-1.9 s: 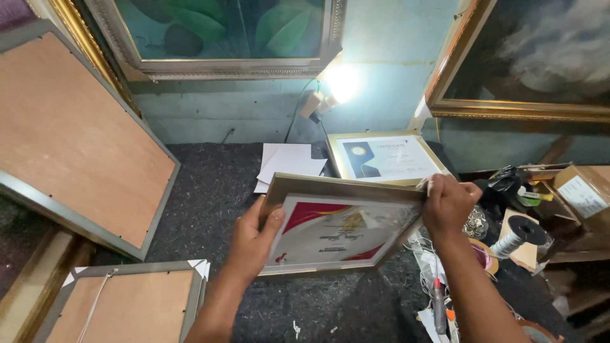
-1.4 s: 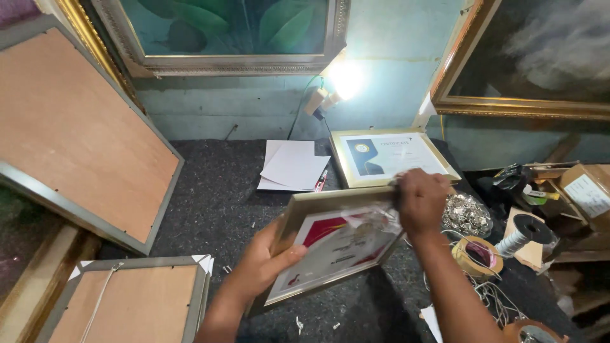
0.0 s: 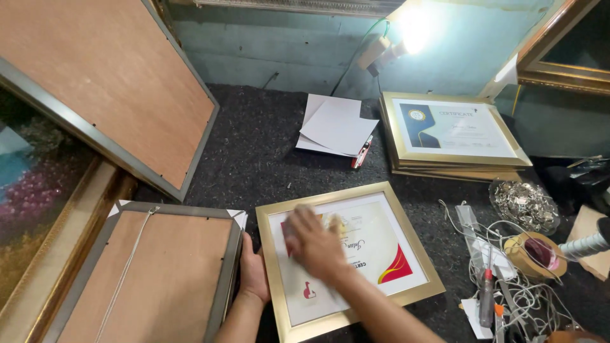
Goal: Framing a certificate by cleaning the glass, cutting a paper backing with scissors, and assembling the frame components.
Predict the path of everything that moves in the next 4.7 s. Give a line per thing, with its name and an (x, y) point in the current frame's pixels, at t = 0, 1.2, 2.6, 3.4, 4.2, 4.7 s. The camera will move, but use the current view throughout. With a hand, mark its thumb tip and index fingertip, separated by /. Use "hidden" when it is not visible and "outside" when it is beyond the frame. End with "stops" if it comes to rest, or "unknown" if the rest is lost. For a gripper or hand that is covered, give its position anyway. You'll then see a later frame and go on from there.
gold-framed certificate with red corners: (345, 255) (343, 257) (343, 258) (348, 261) (337, 266) (333, 260)
gray cleaning cloth: (297, 227) (287, 251) (360, 320) (348, 324) (333, 304) (406, 246)
left hand: (246, 232)/(285, 231) (245, 231)/(289, 228) (268, 236)/(294, 235) (269, 241)/(295, 238) (266, 238)/(288, 238) (267, 234)/(290, 235)
right hand: (287, 237)/(288, 213) (272, 268)/(276, 238) (349, 319)/(339, 306) (347, 332)/(330, 315) (286, 310)/(287, 274) (403, 253)/(407, 243)

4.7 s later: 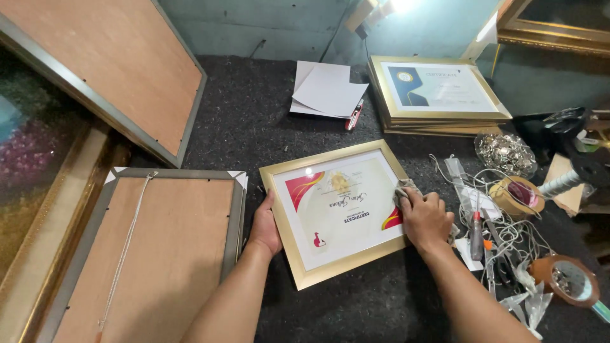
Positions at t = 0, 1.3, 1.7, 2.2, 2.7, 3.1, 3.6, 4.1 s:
gold-framed certificate with red corners: (340, 208) (353, 199) (348, 196) (347, 200) (347, 202) (346, 206) (344, 205) (351, 201)
gray cleaning cloth: (405, 193) (276, 159) (362, 138) (332, 198) (289, 234) (427, 215) (309, 241) (370, 178)
left hand: (275, 187)/(297, 189) (261, 179)/(288, 181) (270, 177)/(294, 178) (271, 176)/(292, 176) (275, 186)/(297, 186) (279, 187)/(296, 187) (280, 183)/(297, 184) (281, 182)/(302, 185)
right hand: (403, 199)/(406, 191) (273, 170)/(272, 159) (358, 138)/(362, 135) (328, 215)/(331, 199) (280, 252)/(287, 242) (423, 222)/(428, 220) (296, 259)/(303, 252) (363, 173)/(368, 174)

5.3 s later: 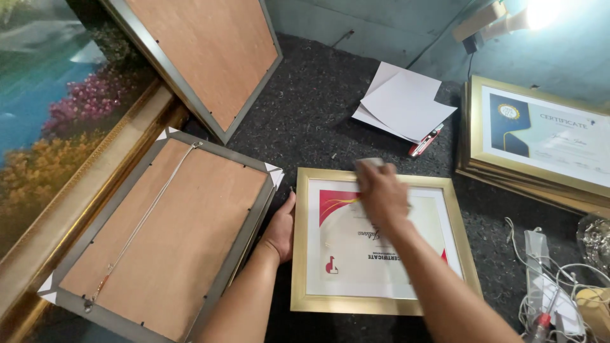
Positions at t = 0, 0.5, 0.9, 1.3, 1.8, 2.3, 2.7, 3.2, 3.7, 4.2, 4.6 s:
gold-framed certificate with red corners: (381, 238) (375, 243) (371, 244) (372, 243) (372, 247) (377, 250) (377, 250) (379, 249) (380, 241) stops
gray cleaning cloth: (371, 170) (313, 170) (423, 212) (302, 244) (462, 280) (391, 291) (382, 268) (466, 248) (314, 204) (437, 177) (333, 165)
left hand: (300, 190)/(326, 197) (297, 191)/(322, 198) (279, 187)/(315, 193) (297, 193)/(326, 202) (304, 194)/(326, 200) (305, 200)/(326, 205) (304, 199)/(325, 205) (305, 197)/(328, 203) (301, 191)/(327, 197) (301, 190)/(326, 198) (289, 185)/(319, 193)
right hand: (359, 178)/(357, 165) (297, 185)/(298, 166) (415, 217)/(420, 207) (282, 265)/(289, 242) (441, 284)/(452, 278) (378, 303)/(383, 292) (364, 279)/(367, 268) (460, 257)/(469, 249) (305, 223)/(302, 205) (418, 179)/(423, 172) (321, 183)/(320, 166)

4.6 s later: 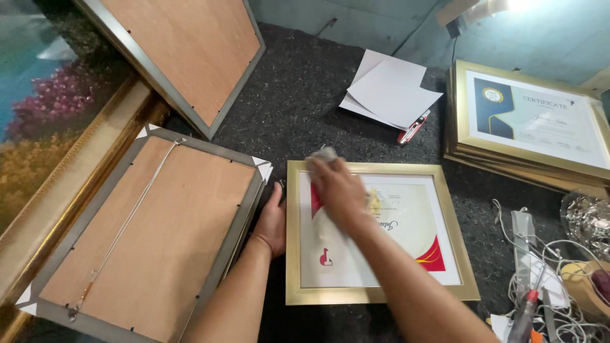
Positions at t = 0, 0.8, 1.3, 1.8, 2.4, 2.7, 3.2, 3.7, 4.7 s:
gold-framed certificate with red corners: (376, 229) (362, 233) (363, 234) (363, 234) (360, 239) (364, 239) (367, 235) (371, 226) (370, 226)
gray cleaning cloth: (324, 158) (288, 164) (303, 172) (470, 255) (388, 258) (424, 248) (384, 200) (320, 159) (295, 185)
left hand: (280, 181)/(311, 187) (259, 176)/(301, 184) (277, 182)/(307, 185) (295, 193)/(316, 196) (294, 193)/(314, 198) (295, 194)/(316, 197) (296, 189)/(320, 197) (279, 182)/(309, 190) (278, 184)/(304, 186)
right hand: (312, 177)/(310, 160) (286, 178)/(288, 165) (291, 189)/(296, 174) (463, 267)/(476, 254) (371, 276)/(381, 261) (408, 255)/(416, 254) (375, 214)/(381, 203) (305, 173)/(307, 161) (279, 212)/(278, 183)

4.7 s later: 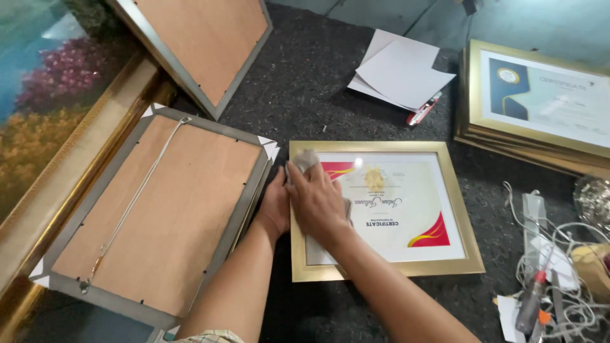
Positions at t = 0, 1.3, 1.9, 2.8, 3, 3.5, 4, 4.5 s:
gray cleaning cloth: (305, 164) (351, 208) (447, 181) (382, 135) (294, 137) (386, 176) (469, 235) (317, 233)
left hand: (287, 164)/(313, 166) (300, 161)/(323, 166) (303, 161)/(328, 167) (299, 161)/(323, 169) (293, 156)/(319, 163) (294, 159)/(323, 167) (295, 162)/(321, 171) (299, 161)/(326, 169)
right hand: (289, 190)/(287, 162) (326, 225)/(332, 211) (426, 190)/(437, 178) (365, 143)/(371, 133) (284, 158)/(282, 143) (371, 180)/(379, 170) (455, 248)/(474, 242) (295, 252)/(305, 244)

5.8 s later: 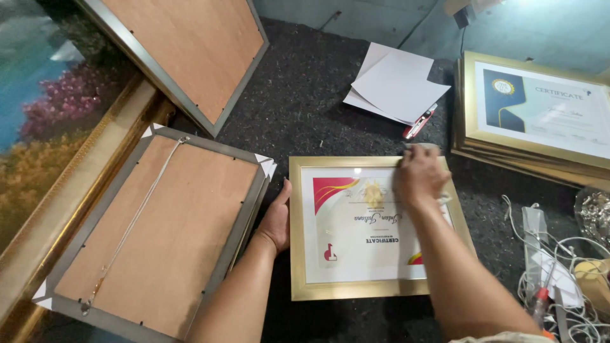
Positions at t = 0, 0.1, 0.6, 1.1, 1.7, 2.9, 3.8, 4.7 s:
gray cleaning cloth: (424, 153) (362, 149) (457, 178) (347, 225) (300, 233) (474, 304) stops
left hand: (293, 178)/(321, 188) (291, 177)/(318, 186) (293, 176)/(319, 181) (295, 177)/(319, 183) (283, 176)/(320, 187) (381, 248)/(358, 194) (484, 163)/(441, 170) (355, 96)/(383, 131)
right hand: (407, 152)/(409, 152) (348, 155)/(350, 149) (445, 184)/(455, 177) (335, 248)/(333, 226) (279, 265)/(285, 249) outside/(592, 334) outside (463, 113)/(454, 111)

